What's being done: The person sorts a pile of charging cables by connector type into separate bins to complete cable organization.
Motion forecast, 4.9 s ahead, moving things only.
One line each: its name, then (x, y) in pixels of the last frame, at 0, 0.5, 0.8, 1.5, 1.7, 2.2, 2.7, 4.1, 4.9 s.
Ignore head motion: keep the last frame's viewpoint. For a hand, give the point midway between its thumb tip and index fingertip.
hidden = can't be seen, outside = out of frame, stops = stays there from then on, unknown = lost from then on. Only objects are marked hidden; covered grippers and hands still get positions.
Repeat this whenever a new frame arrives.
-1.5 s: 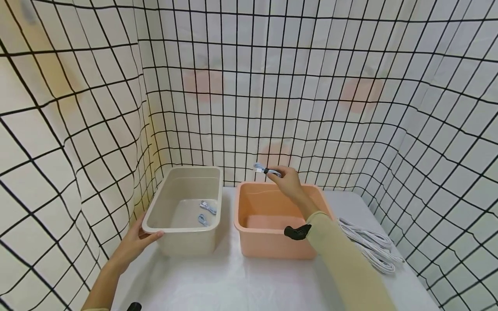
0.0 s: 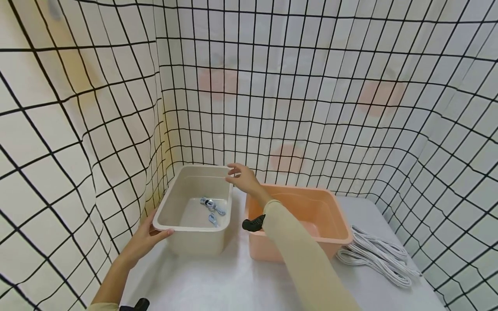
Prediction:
right hand: (230, 171) (229, 173) (232, 173) (238, 172) (245, 172) (260, 172) (269, 173) (310, 181) (334, 196)

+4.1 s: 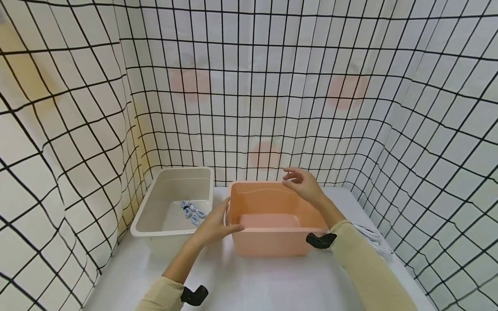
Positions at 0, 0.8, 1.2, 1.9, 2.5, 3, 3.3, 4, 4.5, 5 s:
coiled white charging cable: (353, 233) (353, 233) (353, 233) (353, 233) (353, 233) (356, 231) (358, 230) (354, 212) (350, 195) (317, 182)
right hand: (286, 175) (309, 187) (325, 195) (352, 216) (369, 237) (372, 239) (372, 235) (370, 215) (364, 197) (333, 181)

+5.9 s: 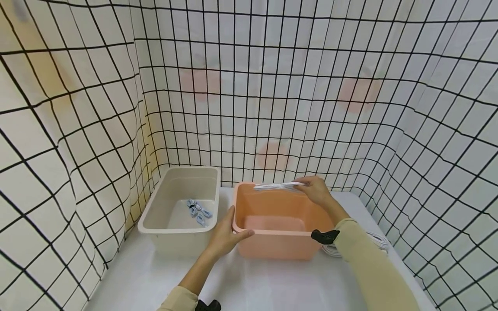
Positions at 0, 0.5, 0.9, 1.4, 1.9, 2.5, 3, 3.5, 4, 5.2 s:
coiled white charging cable: (280, 186) (281, 224) stops
right hand: (296, 184) (296, 184) (296, 188) (302, 189) (315, 190) (331, 193) (347, 201) (360, 219) (366, 235) (368, 253)

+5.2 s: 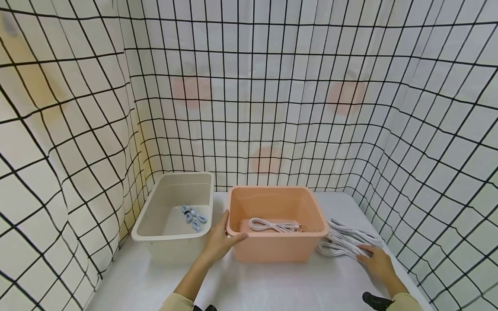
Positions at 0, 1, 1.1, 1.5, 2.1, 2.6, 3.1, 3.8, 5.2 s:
coiled white charging cable: (350, 246) (353, 232) (354, 229) (353, 222) (353, 206) (341, 197) (341, 182) (308, 180) (278, 217)
right hand: (361, 251) (365, 234) (365, 232) (366, 224) (366, 209) (354, 198) (353, 184) (320, 182) (299, 185)

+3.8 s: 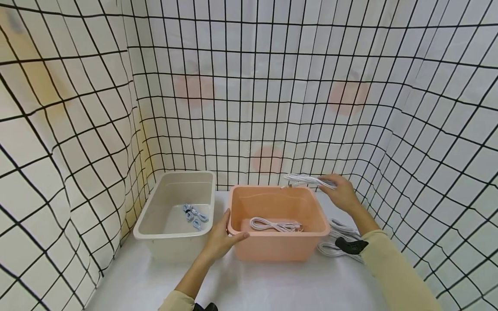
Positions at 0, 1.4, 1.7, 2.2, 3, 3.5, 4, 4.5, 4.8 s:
coiled white charging cable: (310, 180) (280, 216) stops
right hand: (322, 182) (300, 185) (302, 186) (311, 188) (336, 197) (353, 217) (352, 242) (352, 252) (351, 253)

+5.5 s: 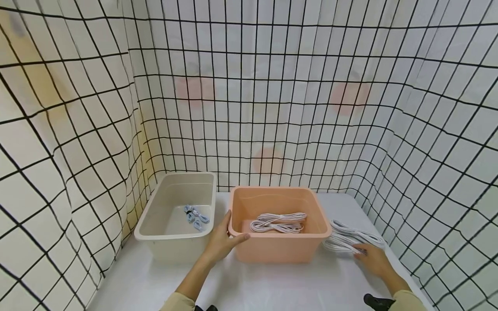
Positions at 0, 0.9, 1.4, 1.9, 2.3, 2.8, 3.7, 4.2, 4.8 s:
coiled white charging cable: (345, 246) (352, 217) (338, 200) (303, 192) (283, 191) (277, 223) stops
right hand: (356, 249) (366, 221) (351, 203) (316, 193) (296, 190) (299, 186) (310, 190) (328, 195) (347, 207)

